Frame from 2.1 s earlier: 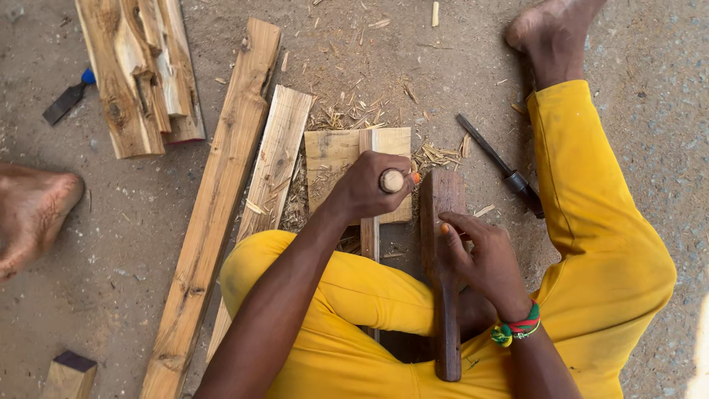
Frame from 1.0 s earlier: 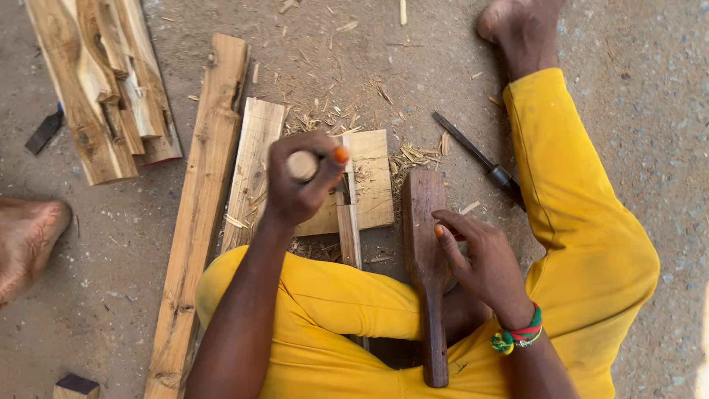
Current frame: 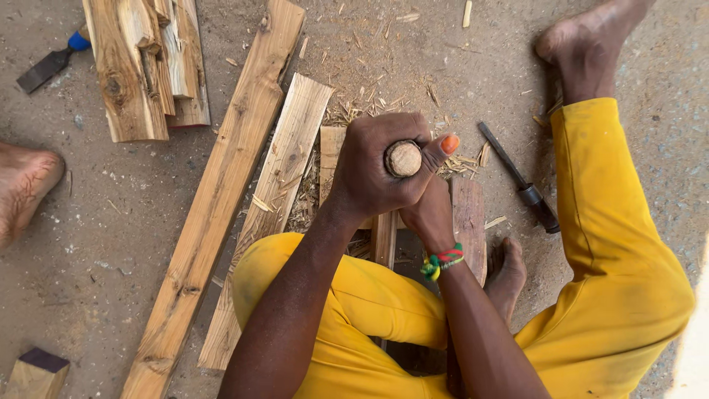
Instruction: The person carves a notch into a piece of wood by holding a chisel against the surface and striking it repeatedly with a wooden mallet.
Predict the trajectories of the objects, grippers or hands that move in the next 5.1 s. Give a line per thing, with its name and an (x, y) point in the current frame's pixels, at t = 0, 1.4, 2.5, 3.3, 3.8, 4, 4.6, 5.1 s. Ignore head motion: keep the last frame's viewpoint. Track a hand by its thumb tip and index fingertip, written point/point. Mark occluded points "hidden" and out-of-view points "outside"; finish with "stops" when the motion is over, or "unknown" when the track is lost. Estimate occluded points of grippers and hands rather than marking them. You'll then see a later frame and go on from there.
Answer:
chisel with round wooden handle: (402, 160) (353, 155) (392, 167) (345, 150) (405, 181) (393, 191) (402, 154) (457, 180)
left hand: (455, 143)/(422, 158) (399, 145)/(376, 170) (436, 158)/(414, 177) (382, 129)/(370, 151) (435, 177)/(417, 190) (417, 188)/(402, 199) (455, 150)/(425, 169) (500, 193)/(461, 190)
right hand: (396, 182)/(400, 171) (486, 223)/(485, 209) (489, 221)/(488, 205) (491, 221)/(490, 207) (496, 219)/(494, 205) (505, 216)/(502, 202) (496, 222)/(494, 207) (495, 222)/(493, 207)

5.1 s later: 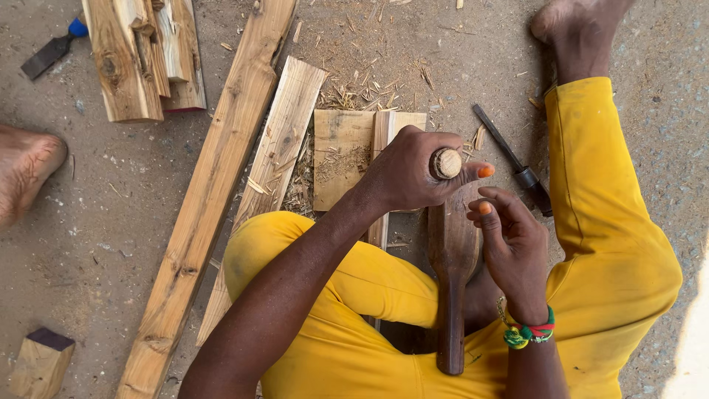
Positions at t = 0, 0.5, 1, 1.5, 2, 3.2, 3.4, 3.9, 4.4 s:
chisel with round wooden handle: (443, 164) (445, 175) (425, 172) hidden hidden (399, 153) (402, 144) hidden hidden
left hand: (485, 176)/(448, 174) (469, 175)/(455, 174) (443, 191)/(437, 176) (428, 160)/(441, 147) (436, 195)/(441, 158) (432, 146)/(418, 161) (437, 153)/(424, 151) (437, 160)/(432, 124) (429, 183)/(422, 138)
right hand: (483, 208)/(481, 193) (539, 173)/(521, 171) (430, 111)/(386, 112) (382, 147)/(387, 162) (344, 117)/(364, 136) (457, 85)/(419, 97) (424, 77)/(395, 93) (293, 68)/(329, 96) (350, 139)/(352, 123)

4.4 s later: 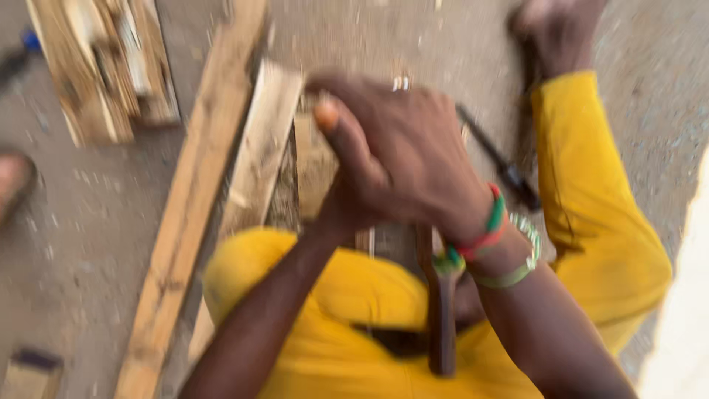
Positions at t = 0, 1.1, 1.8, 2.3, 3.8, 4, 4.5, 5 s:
chisel with round wooden handle: hidden (372, 186) (367, 203) (312, 150) (441, 164) (442, 162) (436, 165) (438, 169)
left hand: (415, 196)/(406, 148) (411, 172)/(384, 192) (400, 183)/(388, 196) (348, 126)/(338, 159) (476, 180)/(451, 157) (475, 181)/(453, 160) (469, 183)/(455, 150) (468, 172)/(443, 175)
right hand: (330, 166)/(332, 144) (484, 183)/(479, 173) (492, 180)/(485, 169) (479, 179)/(474, 170) (519, 178)/(510, 169) (514, 177)/(505, 169) (510, 178)/(500, 167) (494, 160)/(481, 152)

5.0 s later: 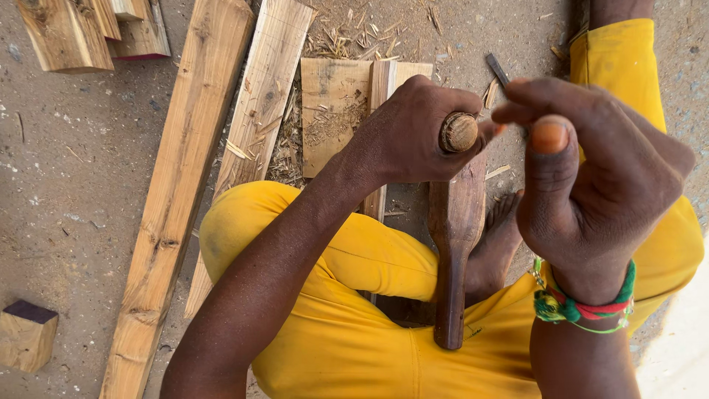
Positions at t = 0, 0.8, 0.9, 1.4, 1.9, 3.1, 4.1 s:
chisel with round wooden handle: (456, 132) (441, 128) (440, 128) (432, 127) hidden (309, 130) hidden
left hand: (493, 138)/(462, 140) (452, 148)/(447, 136) (461, 148)/(460, 122) (447, 146)/(444, 129) (444, 139)/(446, 111) (365, 116)/(340, 154) (433, 140)/(447, 103)
right hand: (541, 120)/(519, 111) (398, 62)/(368, 75) (397, 80)/(376, 100) (370, 96)/(360, 102) (336, 92)/(363, 117) (633, 141)/(538, 139) (320, 119)/(329, 85)

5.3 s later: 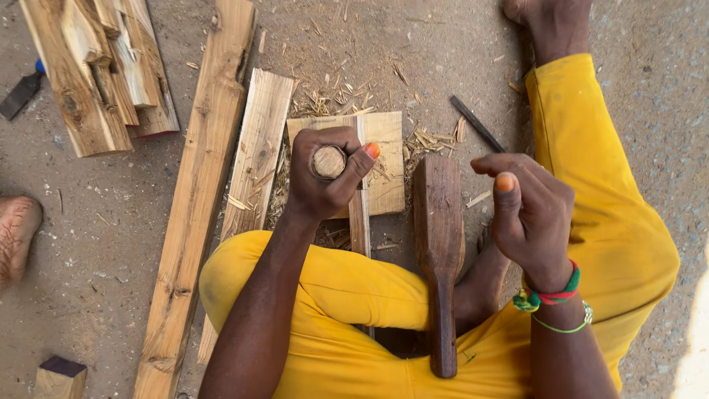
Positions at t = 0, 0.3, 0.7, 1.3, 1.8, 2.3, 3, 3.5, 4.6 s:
chisel with round wooden handle: (328, 162) (365, 162) (349, 152) (373, 173) hidden hidden (365, 181) hidden (385, 182)
left hand: (374, 145)/(354, 169) (392, 159)/(379, 175) (390, 145)/(365, 167) (404, 168)/(391, 177) (374, 179)/(378, 162) (381, 145)/(391, 117) (400, 173)/(380, 184) (358, 151)/(372, 123) (410, 185)/(400, 181)
right hand: (503, 167)/(486, 170) (500, 164)/(482, 168) (502, 168)/(485, 172) (457, 201)/(441, 181) (281, 168)/(288, 113) (284, 151)/(291, 122) (466, 201)/(436, 179) (307, 161)/(299, 116) (432, 177)/(403, 141)

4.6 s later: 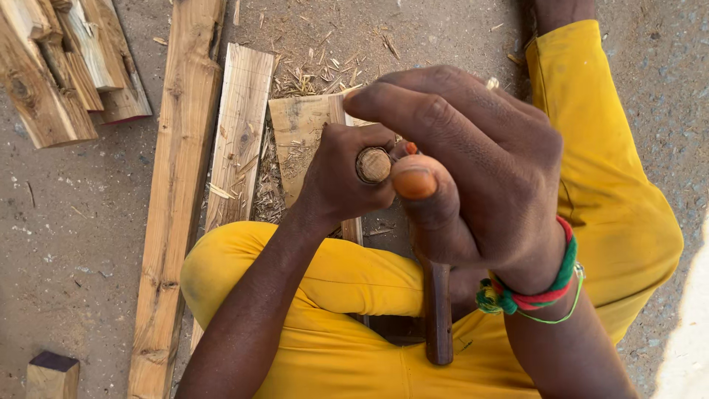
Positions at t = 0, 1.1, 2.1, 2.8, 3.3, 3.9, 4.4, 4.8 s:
chisel with round wooden handle: (372, 165) hidden (360, 159) (348, 129) (353, 157) (335, 127) (362, 136) (342, 154)
left hand: (399, 168)/(388, 164) (359, 150)/(390, 116) (395, 152)/(375, 171) (389, 119)/(367, 145) (390, 153)/(371, 169) (387, 100)/(355, 140) (398, 122)/(366, 148) (388, 143)/(387, 151)
right hand: (417, 162)/(385, 118) (236, 191)/(233, 112) (498, 146)/(484, 147) (493, 130)/(476, 134) (500, 132)/(484, 135) (488, 138)/(474, 140) (486, 138)/(470, 142) (433, 131)/(413, 114)

